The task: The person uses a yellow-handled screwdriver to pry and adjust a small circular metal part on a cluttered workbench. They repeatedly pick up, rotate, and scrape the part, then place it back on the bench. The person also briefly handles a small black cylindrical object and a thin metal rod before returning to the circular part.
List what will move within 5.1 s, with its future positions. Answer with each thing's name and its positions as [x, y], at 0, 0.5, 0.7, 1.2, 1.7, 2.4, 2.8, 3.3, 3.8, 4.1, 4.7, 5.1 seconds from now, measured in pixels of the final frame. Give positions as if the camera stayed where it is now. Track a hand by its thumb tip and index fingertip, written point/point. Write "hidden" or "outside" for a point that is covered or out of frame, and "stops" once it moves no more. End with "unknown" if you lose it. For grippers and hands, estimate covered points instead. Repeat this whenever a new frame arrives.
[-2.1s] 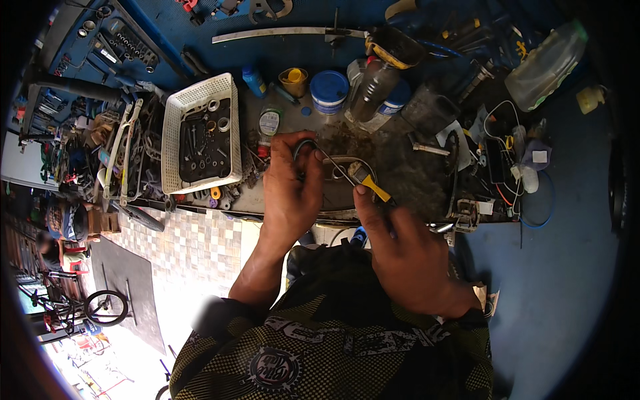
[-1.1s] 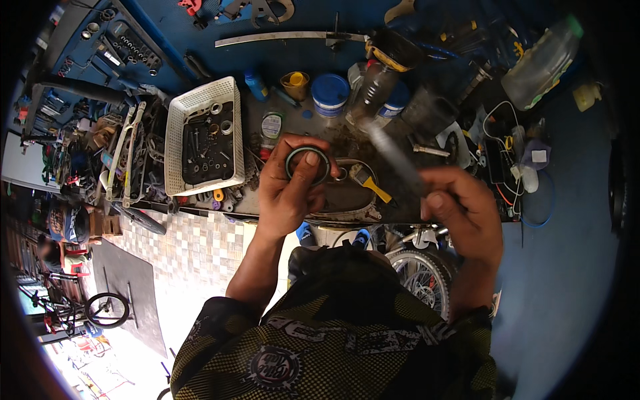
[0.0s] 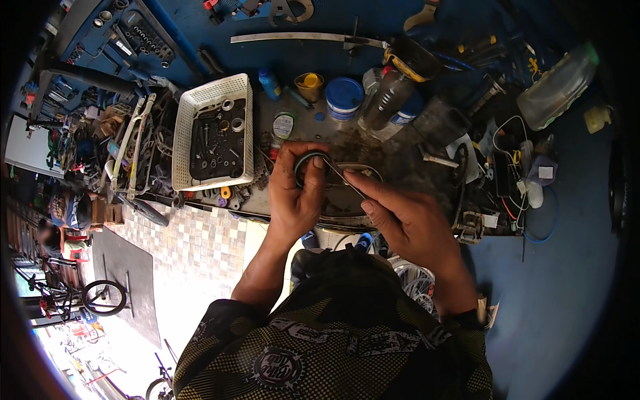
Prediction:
circular metal bearing ring: [313, 168] [314, 172] [314, 181] [311, 174] [312, 171] [287, 179] [279, 179] [280, 176] [282, 176] [284, 178] [285, 175] [269, 187]
purple-handled scissors: [358, 191] [363, 190] [369, 191] [352, 195] [333, 183] [320, 197] [307, 193] [301, 187] [311, 191] [312, 191] hidden hidden
left hand: [316, 160]/[319, 152] [318, 165]/[320, 153] [321, 176]/[326, 164] [315, 168]/[315, 156] [310, 164]/[314, 156] [285, 173]/[289, 162] [276, 175]/[281, 161] [274, 173]/[278, 156] [274, 170]/[286, 155] [280, 173]/[289, 160] [255, 168]/[279, 182] [243, 182]/[266, 197]
right hand: [366, 207]/[352, 173] [370, 203]/[354, 174] [384, 203]/[359, 181] [364, 215]/[348, 187] [350, 217]/[339, 187] [328, 211]/[310, 178] [318, 211]/[309, 177] [318, 209]/[309, 179] [326, 201]/[312, 172] [324, 197]/[310, 170] [315, 191]/[305, 165] [299, 198]/[281, 176]

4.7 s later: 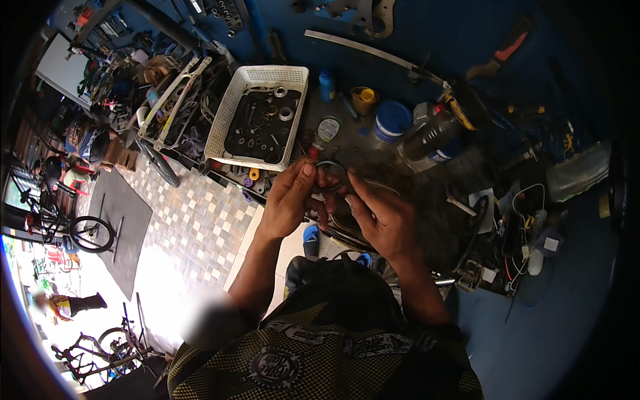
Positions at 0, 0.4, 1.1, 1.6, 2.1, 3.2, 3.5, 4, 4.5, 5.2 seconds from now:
circular metal bearing ring: [330, 176] [309, 182] [273, 202] [263, 201] [260, 200] hidden hidden hidden hidden hidden
purple-handled scissors: hidden hidden hidden [268, 193] [273, 194] hidden hidden hidden hidden [441, 218]
yellow-handled brush: [407, 211] [407, 211] [407, 211] [407, 211] [407, 211] [407, 211] [407, 211] [407, 211] [407, 211] [420, 217]
left hand: [305, 161]/[321, 181] [286, 170]/[302, 191] [249, 193]/[272, 207] [257, 204]/[275, 210] [252, 204]/[267, 202] [340, 199]/[337, 193] [354, 204]/[352, 197] [361, 201]/[358, 195] [363, 200]/[360, 191] [347, 204]/[350, 190]
right hand: [351, 199]/[351, 173] [333, 201]/[325, 176] [305, 211]/[295, 189] [277, 201]/[274, 190] [281, 199]/[286, 192] [371, 190]/[373, 182] [406, 179]/[409, 166] [438, 202]/[444, 198] [415, 204]/[424, 191] [390, 227]/[400, 212]

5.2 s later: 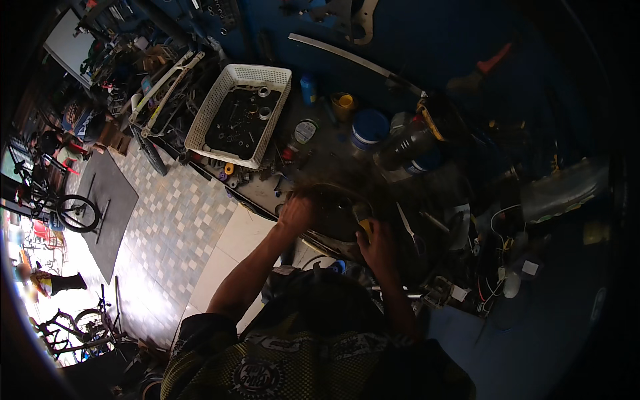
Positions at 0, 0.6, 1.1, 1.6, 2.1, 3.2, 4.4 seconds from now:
circular metal bearing ring: hidden [316, 198] [325, 206] [330, 205] [325, 199] [337, 207] [332, 205]
left hand: [316, 207]/[321, 194] [313, 188]/[315, 184] [322, 200]/[327, 192] [335, 201]/[336, 192] [333, 197]/[332, 195] [340, 206]/[347, 194] [330, 200]/[338, 192]
right hand: [358, 234]/[370, 220] [368, 231]/[377, 221] [351, 213]/[355, 209] [351, 201]/[356, 207] [349, 233]/[358, 223] [352, 211]/[357, 209] [352, 218]/[359, 208]

